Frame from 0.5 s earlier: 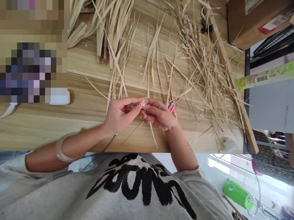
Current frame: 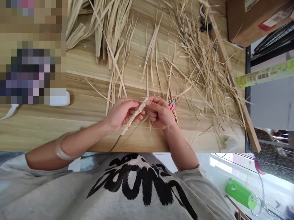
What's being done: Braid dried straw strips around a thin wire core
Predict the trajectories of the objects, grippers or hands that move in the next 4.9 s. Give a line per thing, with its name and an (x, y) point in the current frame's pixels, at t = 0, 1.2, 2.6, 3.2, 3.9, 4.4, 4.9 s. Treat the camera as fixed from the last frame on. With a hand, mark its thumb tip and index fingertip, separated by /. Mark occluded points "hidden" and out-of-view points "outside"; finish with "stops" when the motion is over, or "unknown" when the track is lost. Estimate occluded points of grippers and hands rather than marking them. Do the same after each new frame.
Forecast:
straw braid on wire core: (135, 115) (137, 114) (142, 107) (140, 108) (140, 106) stops
left hand: (141, 105)/(143, 107) (150, 107)/(147, 113) (150, 105)/(148, 108) (142, 102)/(149, 103) (148, 108)/(148, 94) (147, 108)/(148, 95) (146, 104)/(146, 94)
right hand: (145, 101)/(148, 104) (147, 101)/(149, 106) (150, 97)/(155, 102) (147, 98)/(152, 102) (145, 99)/(150, 102) stops

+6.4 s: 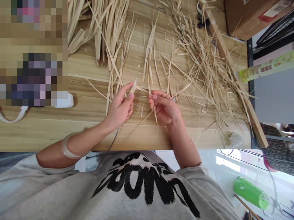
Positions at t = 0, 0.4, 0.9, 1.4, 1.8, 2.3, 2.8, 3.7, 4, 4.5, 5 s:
straw braid on wire core: (131, 93) (131, 92) (140, 101) (143, 104) (142, 103) (141, 101) (140, 101) (138, 97) (138, 97) (139, 100) (139, 100)
left hand: (137, 92)/(135, 82) (137, 91)/(134, 82) (146, 102)/(146, 93) (149, 106)/(150, 98) (148, 104)/(149, 96) (147, 103)/(148, 96) (146, 102)/(146, 91) (144, 99)/(143, 89) (145, 100)/(144, 90) stops
right hand: (151, 97)/(153, 93) (148, 101)/(146, 98) (148, 93)/(148, 96) (150, 96)/(155, 94) (149, 96)/(151, 93) (148, 97)/(146, 92) (147, 97)/(149, 94) (148, 107)/(147, 108) (147, 110)/(146, 113) (149, 107)/(148, 108) (147, 100)/(142, 98)

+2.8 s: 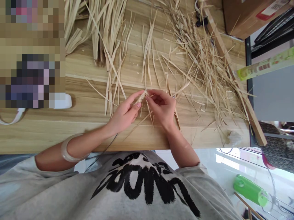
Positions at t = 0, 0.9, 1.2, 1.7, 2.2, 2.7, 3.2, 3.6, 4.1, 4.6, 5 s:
right hand: (146, 97)/(148, 94) (147, 107)/(146, 108) (146, 110)/(145, 113) (148, 107)/(147, 108) (146, 100)/(140, 98) (148, 103)/(142, 98) (147, 103)/(143, 101) (164, 88)/(172, 87) (171, 89)/(169, 84) (160, 88)/(159, 87) (149, 92)/(150, 92)

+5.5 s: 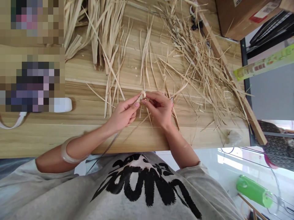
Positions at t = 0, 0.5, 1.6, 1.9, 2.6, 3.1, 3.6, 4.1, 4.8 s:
left hand: (142, 103)/(142, 93) (142, 104)/(144, 94) (144, 103)/(141, 91) (141, 100)/(139, 87) (143, 104)/(143, 92) (143, 105)/(145, 94) (144, 106)/(146, 96) (144, 105)/(145, 96) (140, 98)/(144, 99)
right hand: (143, 101)/(142, 99) (146, 95)/(148, 96) (145, 98)/(149, 100) (144, 99)/(149, 101) (145, 99)/(145, 101) (147, 98)/(151, 101) (145, 97)/(151, 100) (145, 96)/(151, 100) (144, 98)/(148, 101)

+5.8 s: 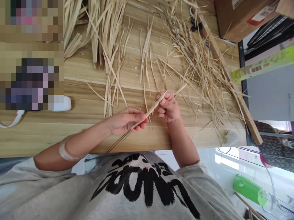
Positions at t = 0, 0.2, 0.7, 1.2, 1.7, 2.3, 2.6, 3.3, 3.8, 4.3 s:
straw braid on wire core: (149, 112) (148, 112) (140, 110) (139, 107) (139, 103) stops
left hand: (149, 118)/(146, 123) (147, 112)/(147, 122) (147, 104)/(138, 121) (146, 111)/(144, 97) (143, 105)/(144, 95) stops
right hand: (160, 100)/(156, 100) (157, 101)/(153, 102) (146, 104)/(144, 106) (144, 101)/(143, 103) (144, 99)/(144, 101) (144, 99)/(147, 102) (146, 100)/(147, 102) (145, 99)/(147, 101) stops

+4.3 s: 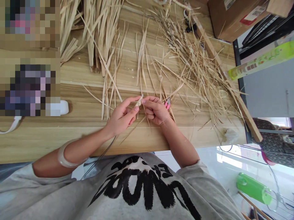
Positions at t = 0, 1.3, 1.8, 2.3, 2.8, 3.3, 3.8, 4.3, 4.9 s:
right hand: (140, 101)/(144, 103) (139, 100)/(142, 103) (139, 101)/(141, 102) (142, 99)/(144, 102) (141, 101)/(143, 104) (141, 100)/(141, 103) (143, 101)/(146, 105) (149, 97)/(153, 100) (152, 90)/(155, 94)

